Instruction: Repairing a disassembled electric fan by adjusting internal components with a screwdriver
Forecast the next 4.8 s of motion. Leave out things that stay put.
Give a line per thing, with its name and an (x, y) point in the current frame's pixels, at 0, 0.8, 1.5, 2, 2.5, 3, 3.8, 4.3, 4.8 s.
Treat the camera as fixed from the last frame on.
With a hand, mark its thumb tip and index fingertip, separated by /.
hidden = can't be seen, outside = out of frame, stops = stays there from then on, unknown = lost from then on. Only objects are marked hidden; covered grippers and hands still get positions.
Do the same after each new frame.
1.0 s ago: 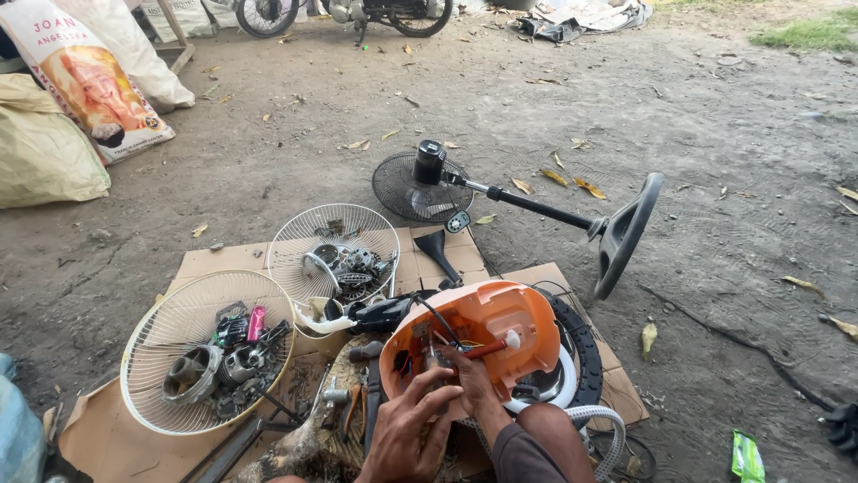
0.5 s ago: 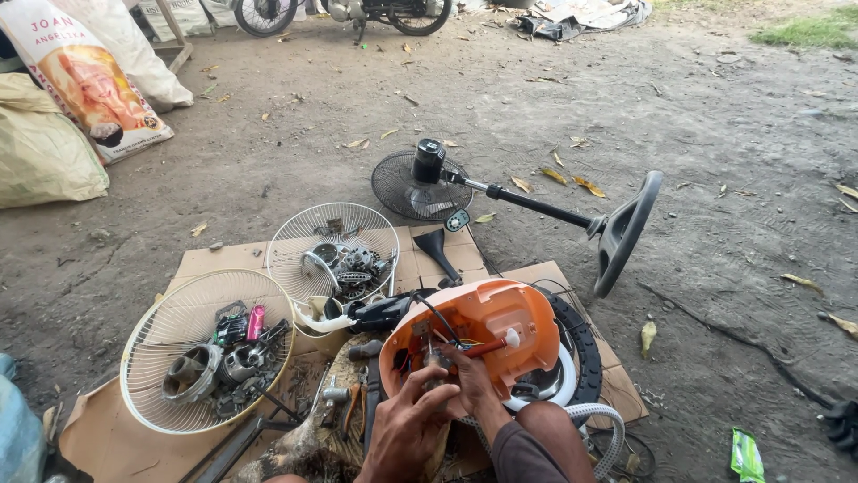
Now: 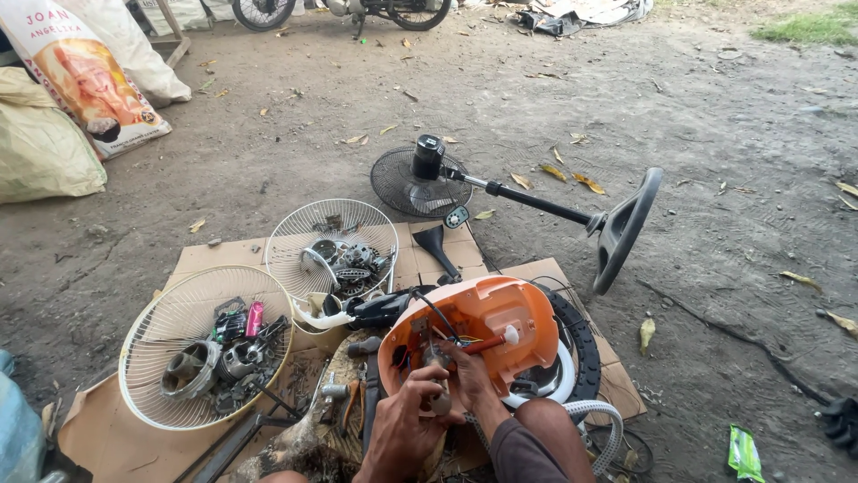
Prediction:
left hand: (465, 420)/(434, 393) (463, 416)/(434, 389) (465, 416)/(431, 393) (454, 410)/(451, 390) (461, 411)/(446, 397) (465, 419)/(423, 390) (462, 406)/(433, 386) (445, 397)/(444, 387) (448, 395)/(447, 388)

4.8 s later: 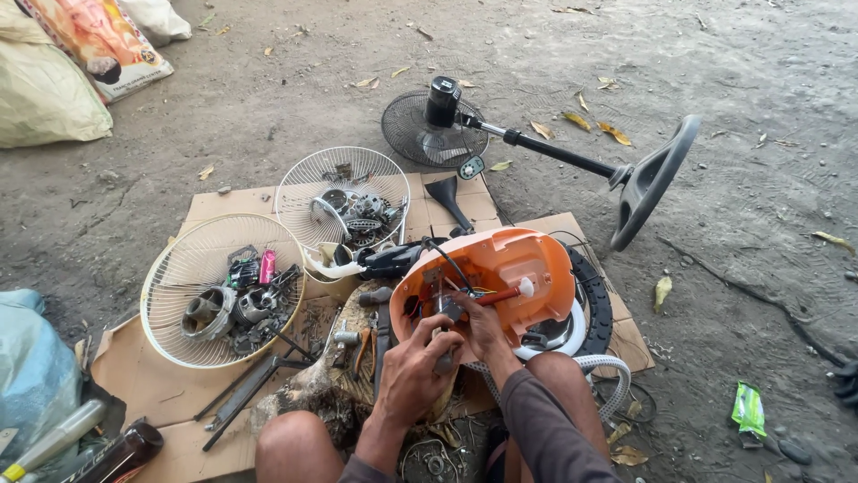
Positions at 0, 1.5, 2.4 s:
left hand: (460, 351)/(459, 343) (443, 347)/(452, 325) (438, 340)/(442, 319)

